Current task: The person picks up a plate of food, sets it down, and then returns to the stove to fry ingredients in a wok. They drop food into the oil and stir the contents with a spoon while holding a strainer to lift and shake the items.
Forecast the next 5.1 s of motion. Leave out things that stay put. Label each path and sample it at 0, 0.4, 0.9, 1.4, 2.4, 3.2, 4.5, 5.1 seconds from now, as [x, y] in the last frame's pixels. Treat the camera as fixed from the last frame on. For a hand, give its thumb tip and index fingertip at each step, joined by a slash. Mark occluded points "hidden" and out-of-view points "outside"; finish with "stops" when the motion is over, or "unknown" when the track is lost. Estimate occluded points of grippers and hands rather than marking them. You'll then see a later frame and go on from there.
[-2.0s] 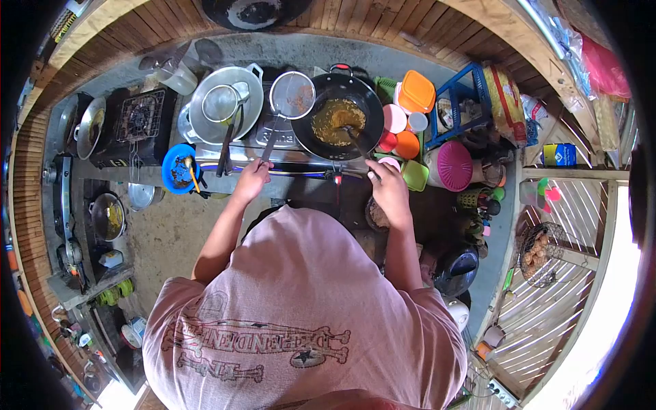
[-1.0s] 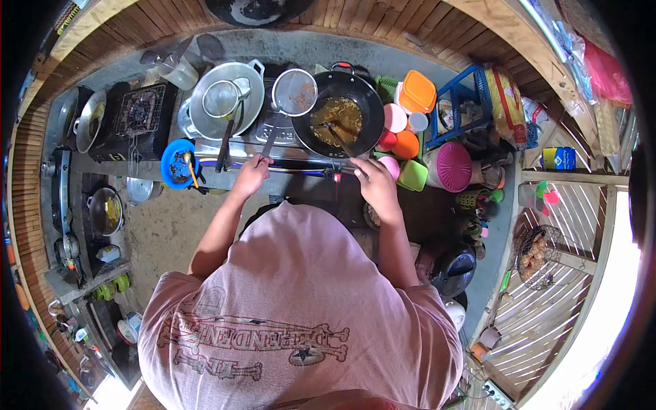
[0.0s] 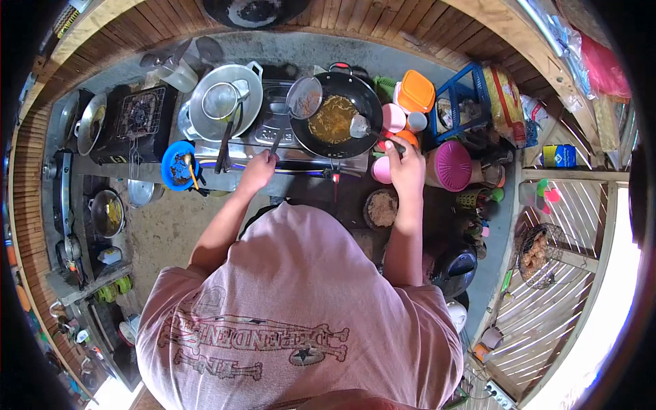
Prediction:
mesh strainer with dark handle: [302, 101] [309, 103] [319, 112] [314, 108] [313, 109] [320, 104] [321, 110] [321, 115]
metal ladle with black handle: [369, 130] [364, 128] [373, 116] [359, 129] [377, 118] [365, 110] [378, 122] [370, 128]
left hand: [273, 154]/[273, 158] [281, 147]/[278, 149] [289, 150]/[294, 155] [285, 149]/[286, 154] [289, 149]/[293, 152] [299, 145]/[301, 148] [293, 148]/[296, 152] [288, 152]/[290, 157]
right hand: [387, 142]/[393, 136] [384, 127]/[387, 130] [391, 128]/[397, 124] [386, 133]/[387, 134] [398, 121]/[402, 120] [386, 115]/[387, 113] [395, 122]/[399, 119] [393, 126]/[397, 126]

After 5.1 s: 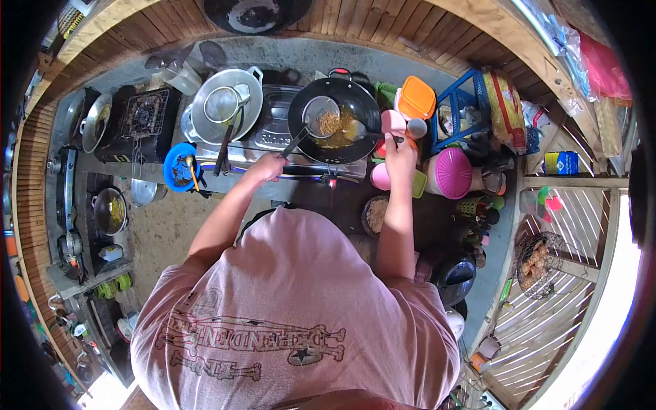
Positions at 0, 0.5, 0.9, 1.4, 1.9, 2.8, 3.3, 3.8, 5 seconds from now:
metal ladle with black handle: [366, 133] [364, 124] [371, 122] [371, 122] [377, 132] [368, 114] [363, 114] [363, 115] [369, 129]
left hand: [285, 157]/[288, 161] [288, 152]/[292, 155] [290, 153]/[294, 153] [293, 150]/[297, 154] [292, 152]/[294, 156] [295, 149]/[299, 152] [293, 149]/[295, 152] stops
right hand: [389, 132]/[393, 131] [386, 126]/[387, 126] [386, 120]/[390, 119] [385, 119]/[389, 117] [391, 125]/[396, 127] [389, 119]/[392, 119] [392, 121]/[392, 122] [390, 120]/[391, 120] [392, 124]/[394, 125]

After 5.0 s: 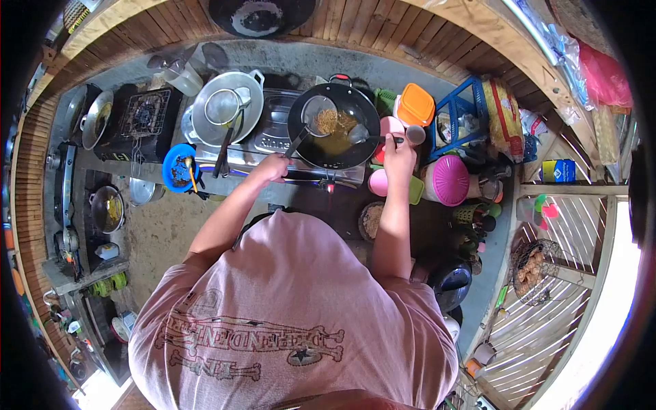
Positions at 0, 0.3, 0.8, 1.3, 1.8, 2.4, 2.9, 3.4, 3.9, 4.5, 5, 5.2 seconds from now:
metal ladle with black handle: [368, 135] [358, 122] [358, 119] [358, 119] [362, 120] [356, 124] [356, 133] [358, 130] [368, 130] [356, 130] [358, 134] [357, 126]
right hand: [390, 131]/[393, 132] [390, 131]/[388, 131] [386, 128]/[385, 127] [380, 122]/[383, 123] [380, 122]/[383, 121] [385, 125]/[387, 126] [386, 132]/[387, 134] [384, 129]/[384, 129] [389, 125]/[392, 126] [389, 132]/[390, 132] [389, 134]/[390, 135] [397, 135]/[394, 135]

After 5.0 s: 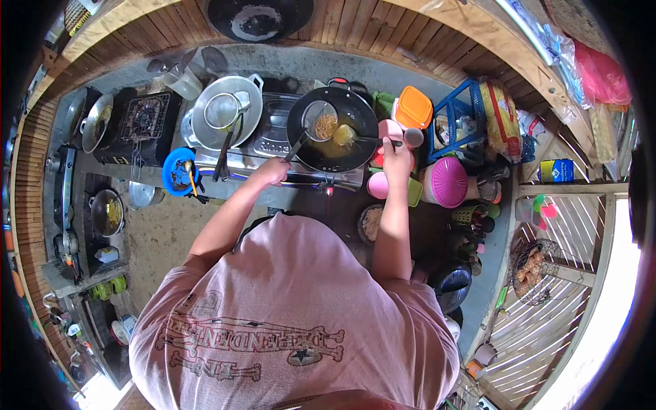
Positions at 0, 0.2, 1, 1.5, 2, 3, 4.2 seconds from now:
metal ladle with black handle: [357, 137] [355, 129] [370, 138] [369, 131] [380, 127] [371, 139] [381, 122]
right hand: [387, 137]/[388, 138] [395, 137]/[392, 138] [392, 137]/[395, 135] [396, 136]/[397, 135] [407, 143]/[408, 140] [394, 144]/[396, 143] [403, 138]/[405, 136]

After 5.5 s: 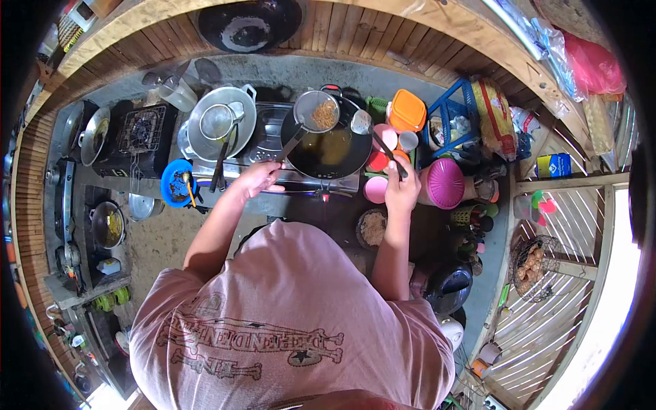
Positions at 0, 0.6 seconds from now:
mesh strainer with dark handle: [314, 115] [300, 115]
metal ladle with black handle: [371, 132] [333, 150]
left hand: [279, 162]/[284, 165] [265, 172]/[270, 176]
right hand: [392, 161]/[395, 156] [365, 182]/[365, 176]

